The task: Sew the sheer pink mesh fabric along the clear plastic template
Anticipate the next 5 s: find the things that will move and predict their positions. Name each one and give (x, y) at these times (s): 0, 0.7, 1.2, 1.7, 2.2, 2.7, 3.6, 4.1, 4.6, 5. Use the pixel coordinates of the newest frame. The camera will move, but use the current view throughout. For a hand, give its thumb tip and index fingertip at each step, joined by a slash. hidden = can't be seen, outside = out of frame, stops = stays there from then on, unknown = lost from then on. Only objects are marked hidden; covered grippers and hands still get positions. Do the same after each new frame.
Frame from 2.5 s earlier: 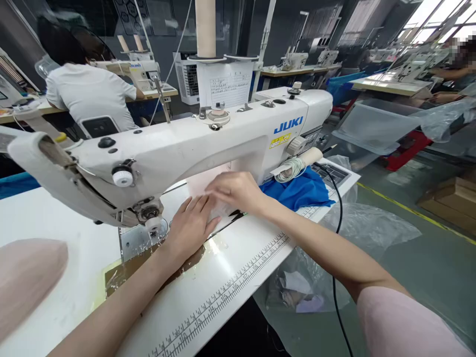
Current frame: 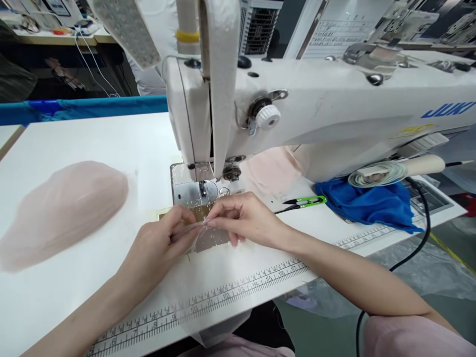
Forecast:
sheer pink mesh fabric piece: (208, 263) (209, 259) (208, 260) (207, 268) (212, 257) (219, 246) (218, 240) (217, 236) (216, 234) (215, 231)
left hand: (200, 226)/(191, 228) (198, 223)/(203, 226) (196, 225)/(195, 231) (199, 232)/(209, 220) (200, 226)/(199, 228) (203, 231)/(214, 223) (202, 223)/(214, 210) (201, 218)/(214, 201) (201, 218)/(212, 201) (200, 215)/(208, 199)
right hand: (207, 224)/(209, 228) (207, 223)/(207, 222) (208, 228)/(203, 226) (209, 233)/(212, 236) (210, 215)/(210, 221) (211, 201)/(211, 204) (220, 208)/(210, 199) (221, 204)/(211, 197) stops

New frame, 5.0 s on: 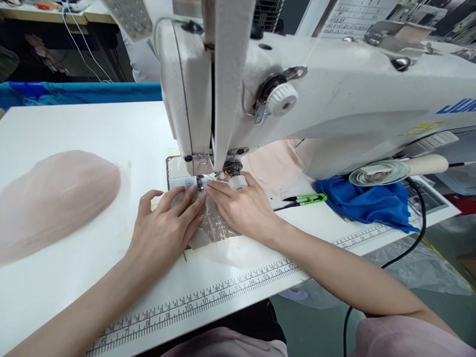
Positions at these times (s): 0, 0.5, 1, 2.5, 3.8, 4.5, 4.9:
sheer pink mesh fabric piece: (212, 228) (208, 221) (208, 215) (206, 208) (202, 194) (203, 198) (204, 203)
left hand: (196, 211)/(205, 194) (198, 241)/(199, 228) (197, 219)/(203, 208) (195, 226)/(211, 215) (196, 200)/(197, 194) (201, 205)/(198, 216) (200, 219)/(204, 216)
right hand: (220, 197)/(208, 190) (228, 240)/(231, 237) (218, 227)/(221, 218) (222, 211)/(219, 218) (216, 187)/(211, 193) (218, 193)/(214, 201) (220, 208)/(219, 216)

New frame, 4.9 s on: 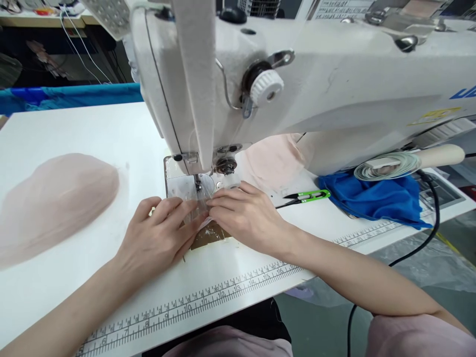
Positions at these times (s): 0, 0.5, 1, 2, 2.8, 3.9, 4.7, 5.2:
sheer pink mesh fabric piece: (201, 203) (202, 198) (199, 191) (198, 194) (197, 191) (197, 207) (207, 212) (207, 210)
left hand: (197, 220)/(201, 216) (193, 217)/(205, 210) (188, 205)/(202, 196) (188, 210)/(201, 200) (188, 204)/(202, 193) (186, 211)/(191, 202) (201, 220)/(203, 196) (203, 220)/(204, 195)
right hand: (217, 208)/(216, 216) (218, 204)/(215, 214) (214, 193)/(211, 200) (209, 199)/(205, 198) (209, 195)/(205, 194) (212, 213)/(207, 213) (213, 198)/(209, 194) (211, 199)/(208, 191)

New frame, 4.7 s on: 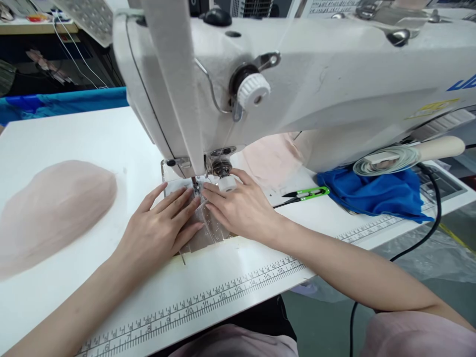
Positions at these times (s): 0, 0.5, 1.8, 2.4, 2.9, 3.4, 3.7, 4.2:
sheer pink mesh fabric piece: (205, 214) (206, 212) (199, 209) (199, 211) (197, 207) (197, 199) (197, 194) (196, 190)
left hand: (200, 223)/(201, 199) (201, 223)/(202, 198) (192, 227)/(202, 212) (185, 227)/(201, 211) (188, 221)/(199, 203) (188, 220)/(199, 205) (189, 221)/(201, 205) (191, 217)/(198, 200)
right hand: (210, 201)/(207, 196) (209, 201)/(205, 193) (212, 212)/(209, 219) (211, 215)/(211, 223) (211, 208)/(209, 216) (208, 209)/(202, 211) (208, 207)/(201, 206) (209, 202)/(201, 204)

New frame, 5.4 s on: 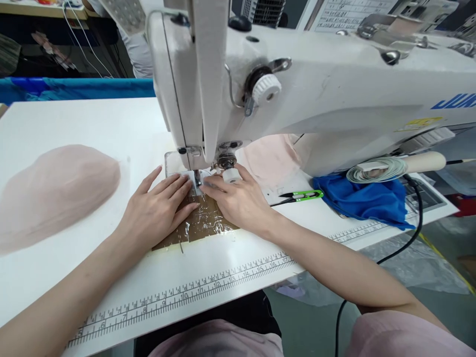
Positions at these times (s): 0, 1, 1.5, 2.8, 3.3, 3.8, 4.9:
sheer pink mesh fabric piece: (196, 181) (194, 216) (192, 216) (211, 251) (201, 249) (202, 248) (205, 243)
left hand: (198, 204)/(197, 182) (176, 193)/(163, 186) (171, 190)/(166, 192) (203, 220)/(192, 213) (197, 217)/(192, 215) (193, 214)/(197, 217) (190, 213)/(200, 206)
right hand: (220, 191)/(204, 188) (237, 193)/(221, 212) (231, 190)/(209, 199) (192, 219)/(212, 223) (202, 212)/(203, 217) (202, 212)/(202, 213) (207, 213)/(203, 210)

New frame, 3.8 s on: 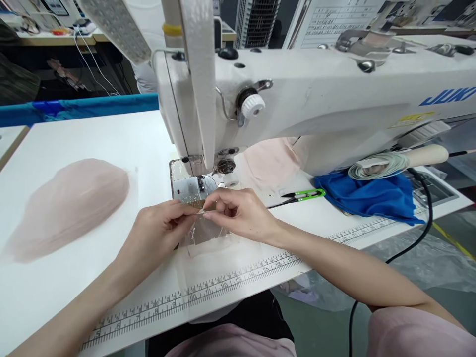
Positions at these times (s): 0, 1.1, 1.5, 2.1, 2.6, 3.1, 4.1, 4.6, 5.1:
sheer pink mesh fabric piece: (207, 248) (209, 243) (210, 242) (210, 241) (211, 249) (228, 268) (218, 233) (214, 230) (216, 223)
left hand: (197, 216)/(201, 219) (194, 215)/(203, 209) (194, 217)/(204, 207) (194, 216)/(200, 207) (194, 216)/(195, 214) (218, 242)/(213, 254) (199, 216)/(208, 211) (199, 213)/(209, 206) (203, 213)/(211, 197)
right hand: (205, 214)/(206, 215) (210, 215)/(207, 212) (210, 215)/(206, 209) (210, 216)/(205, 212) (210, 215)/(207, 217) (215, 241)/(221, 242) (208, 198)/(203, 190) (214, 200)/(208, 195) (214, 199)/(209, 192)

